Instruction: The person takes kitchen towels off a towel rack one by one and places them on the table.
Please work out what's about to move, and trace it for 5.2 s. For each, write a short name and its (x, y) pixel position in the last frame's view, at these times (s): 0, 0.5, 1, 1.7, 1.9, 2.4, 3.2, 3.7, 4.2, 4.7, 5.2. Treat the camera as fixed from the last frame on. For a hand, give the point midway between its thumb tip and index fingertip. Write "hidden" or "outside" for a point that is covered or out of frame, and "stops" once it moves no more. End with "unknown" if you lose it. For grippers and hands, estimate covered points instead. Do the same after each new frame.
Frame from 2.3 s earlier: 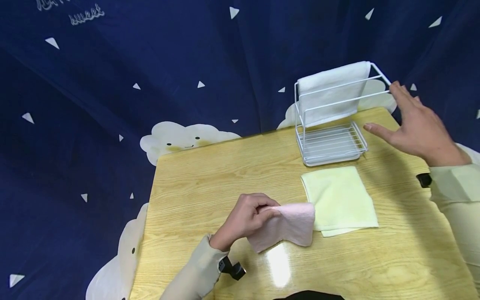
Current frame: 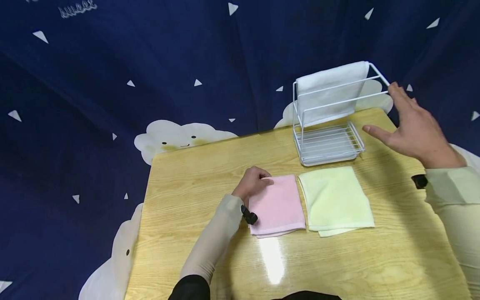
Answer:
left hand: (275, 180) (275, 181) (275, 182) (275, 181) (275, 181) (275, 172) (285, 143) (291, 122) (300, 102) (308, 85) (317, 78)

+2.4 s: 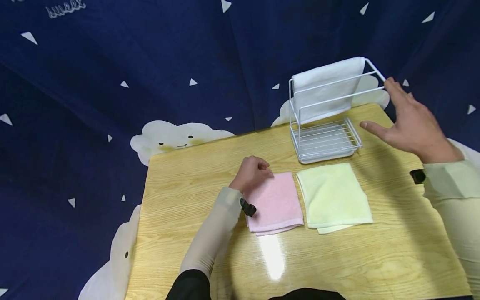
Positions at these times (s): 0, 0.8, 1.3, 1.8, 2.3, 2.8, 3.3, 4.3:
left hand: (273, 170) (282, 141) (288, 120) (296, 100) (304, 82) (313, 75) (315, 70) unknown

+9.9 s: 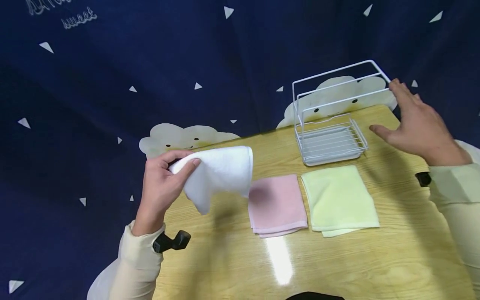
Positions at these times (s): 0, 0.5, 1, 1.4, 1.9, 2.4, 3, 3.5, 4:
white towel: (217, 173) (221, 201) (221, 219) (222, 222) (221, 216) (220, 214) (221, 212) (219, 210) hidden
left hand: (201, 158) (206, 190) (209, 208) (213, 211) (212, 203) (210, 198) (211, 190) (211, 188) unknown

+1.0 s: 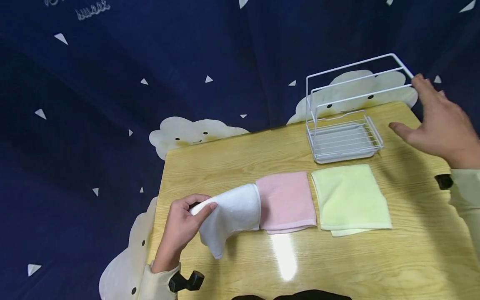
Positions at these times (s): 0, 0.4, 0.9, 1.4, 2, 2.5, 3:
white towel: (230, 215) (231, 218) (230, 212) (229, 210) (229, 208) (227, 205) hidden
left hand: (218, 203) (222, 206) (221, 199) (219, 193) (219, 186) (219, 183) unknown

